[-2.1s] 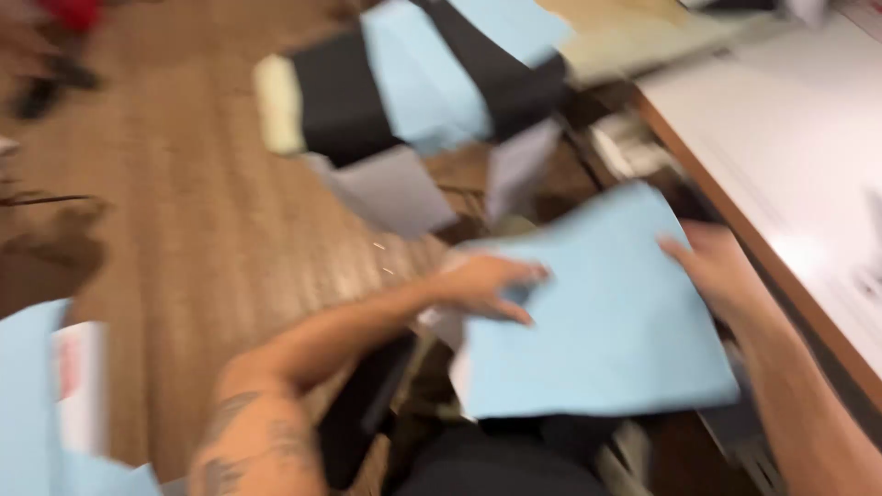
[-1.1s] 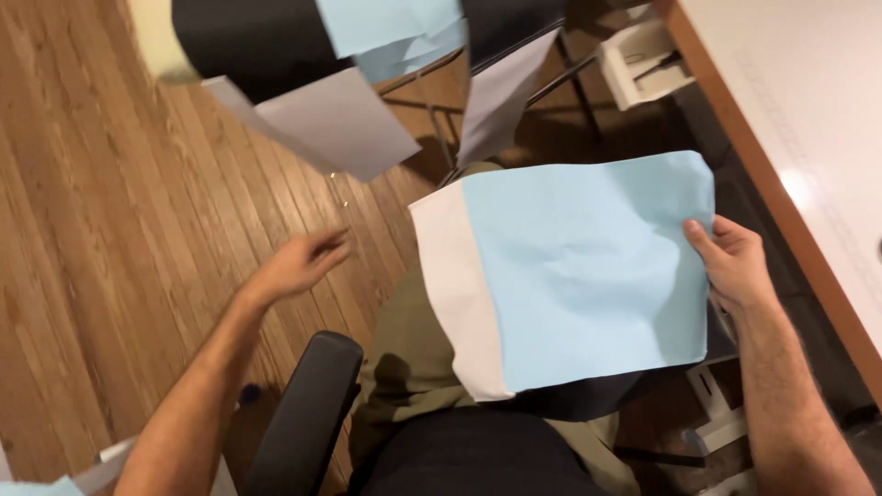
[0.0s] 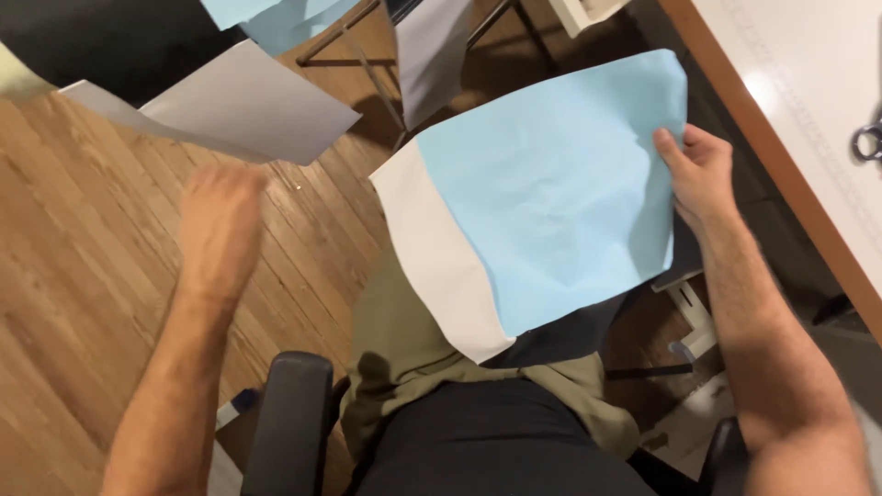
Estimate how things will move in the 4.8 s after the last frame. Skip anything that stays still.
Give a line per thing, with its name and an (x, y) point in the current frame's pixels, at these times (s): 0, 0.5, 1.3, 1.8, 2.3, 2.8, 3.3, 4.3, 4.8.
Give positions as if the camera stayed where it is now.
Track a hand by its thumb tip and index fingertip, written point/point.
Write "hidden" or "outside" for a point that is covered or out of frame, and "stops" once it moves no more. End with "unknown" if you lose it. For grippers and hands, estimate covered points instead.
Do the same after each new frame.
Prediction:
light blue, white and black sewn fabric piece: (544, 209) (541, 208) (522, 227) (527, 215) (519, 197) (499, 206) (503, 205) (516, 204) (497, 209)
black-handled scissors: (872, 135) (872, 135) (872, 135) (861, 125) (826, 104) (574, 190) (570, 199) (588, 200) (861, 108)
left hand: (245, 198)/(254, 213) (393, 186)/(401, 189) (503, 117)/(509, 132) (504, 135)/(521, 121) (499, 134)/(515, 122) (488, 136)/(504, 120) (489, 133)/(501, 115) (496, 131)/(504, 113) (413, 124)/(417, 100)
right hand: (658, 132)/(654, 135) (667, 134)/(655, 132) (851, 159)/(873, 151) (852, 174)/(870, 156) (741, 152)/(800, 142) (554, 250)/(608, 206) (549, 247)/(596, 221) (554, 246)/(602, 233) (804, 154)/(839, 150)

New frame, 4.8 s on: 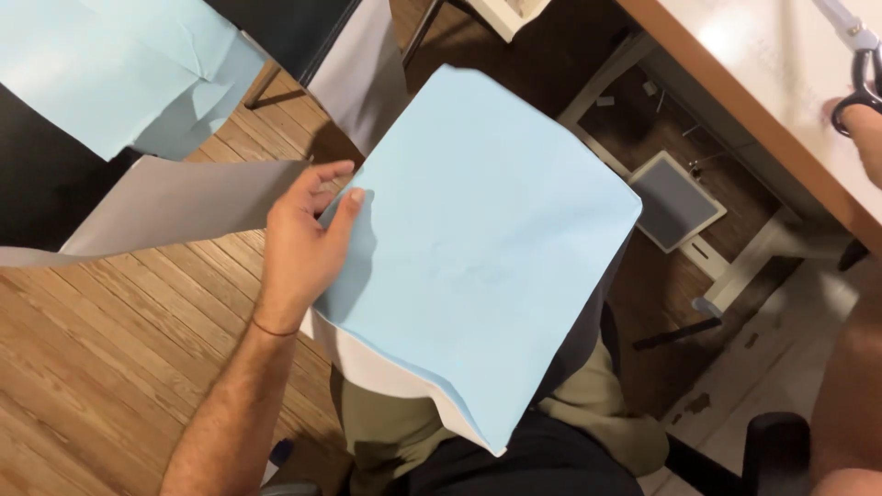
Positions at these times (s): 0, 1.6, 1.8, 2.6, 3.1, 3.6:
light blue, white and black sewn fabric piece: (469, 262) (502, 268) (465, 272) (488, 249) (480, 248) (479, 248)
black-handled scissors: (863, 44) outside outside (727, 169) (678, 179) (673, 186)
left hand: (353, 194)/(352, 165) (515, 207)/(520, 138) (593, 190)/(614, 149) (614, 205)/(585, 191) (607, 211)/(582, 195) (606, 211)/(583, 193)
right hand: (804, 106)/(845, 94) (832, 80)/(831, 89) outside (689, 238)/(743, 209) (654, 246)/(714, 216) (652, 241)/(709, 220)

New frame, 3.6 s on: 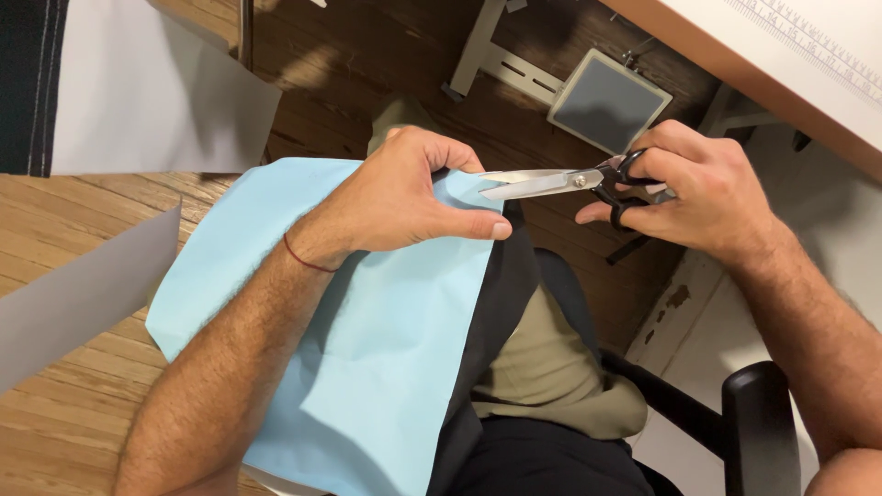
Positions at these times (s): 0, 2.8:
light blue, white and black sewn fabric piece: (358, 333) (300, 439)
black-handled scissors: (582, 180) outside
left hand: (507, 232)/(473, 216) (436, 355)/(415, 327)

